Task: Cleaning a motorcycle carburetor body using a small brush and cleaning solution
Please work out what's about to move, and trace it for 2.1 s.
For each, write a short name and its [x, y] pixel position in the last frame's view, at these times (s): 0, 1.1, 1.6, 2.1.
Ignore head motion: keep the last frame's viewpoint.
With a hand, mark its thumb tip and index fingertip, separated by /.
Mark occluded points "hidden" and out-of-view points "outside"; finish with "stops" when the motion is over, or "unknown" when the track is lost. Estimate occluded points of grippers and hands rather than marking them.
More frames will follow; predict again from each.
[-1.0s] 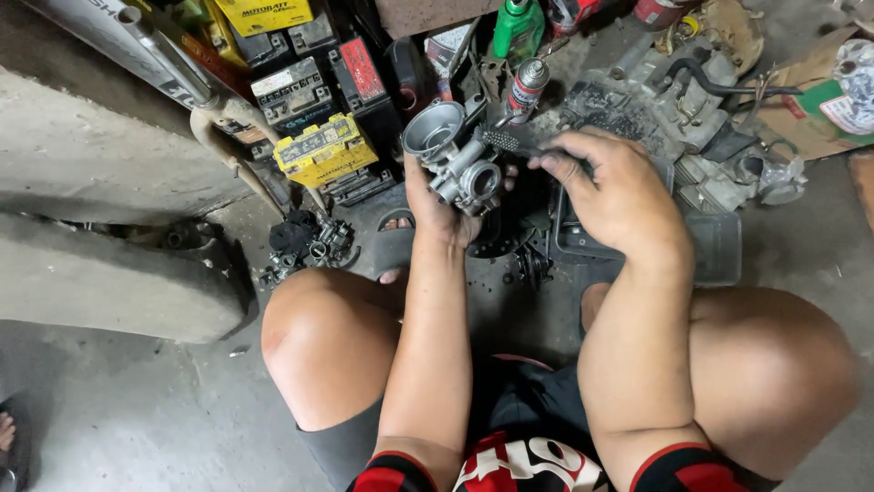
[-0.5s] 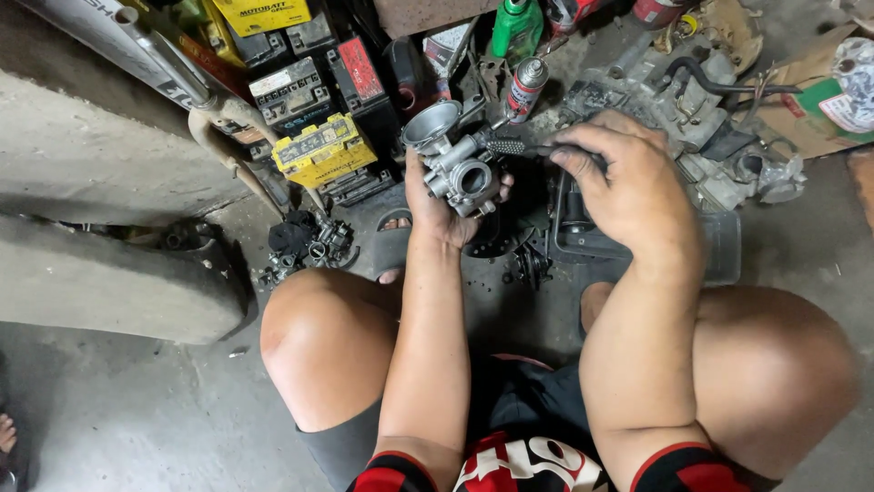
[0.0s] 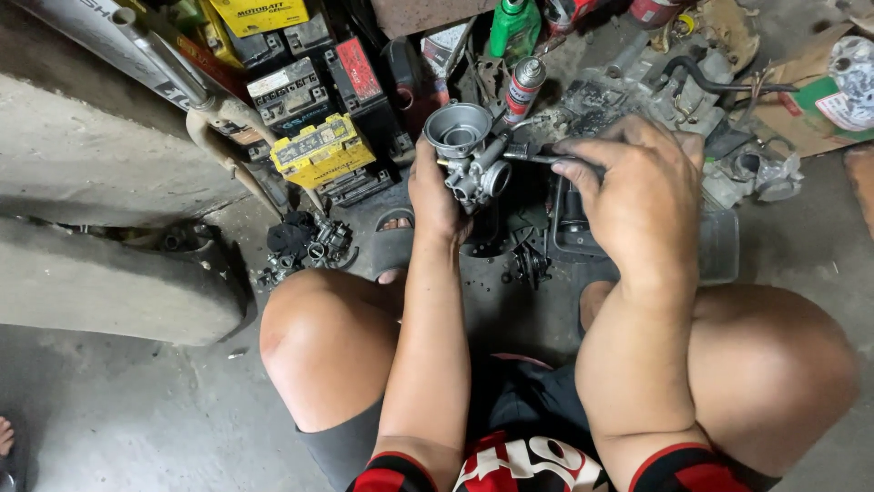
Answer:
small black cleaning brush: [546, 157] [559, 147] [555, 137] [570, 108]
left hand: [435, 130]/[456, 128] [421, 133]/[443, 135] [424, 137]/[487, 145] [437, 130]/[485, 148]
right hand: [556, 165]/[564, 147] [567, 156]/[577, 147] [567, 143]/[580, 137] [592, 131]/[600, 134]

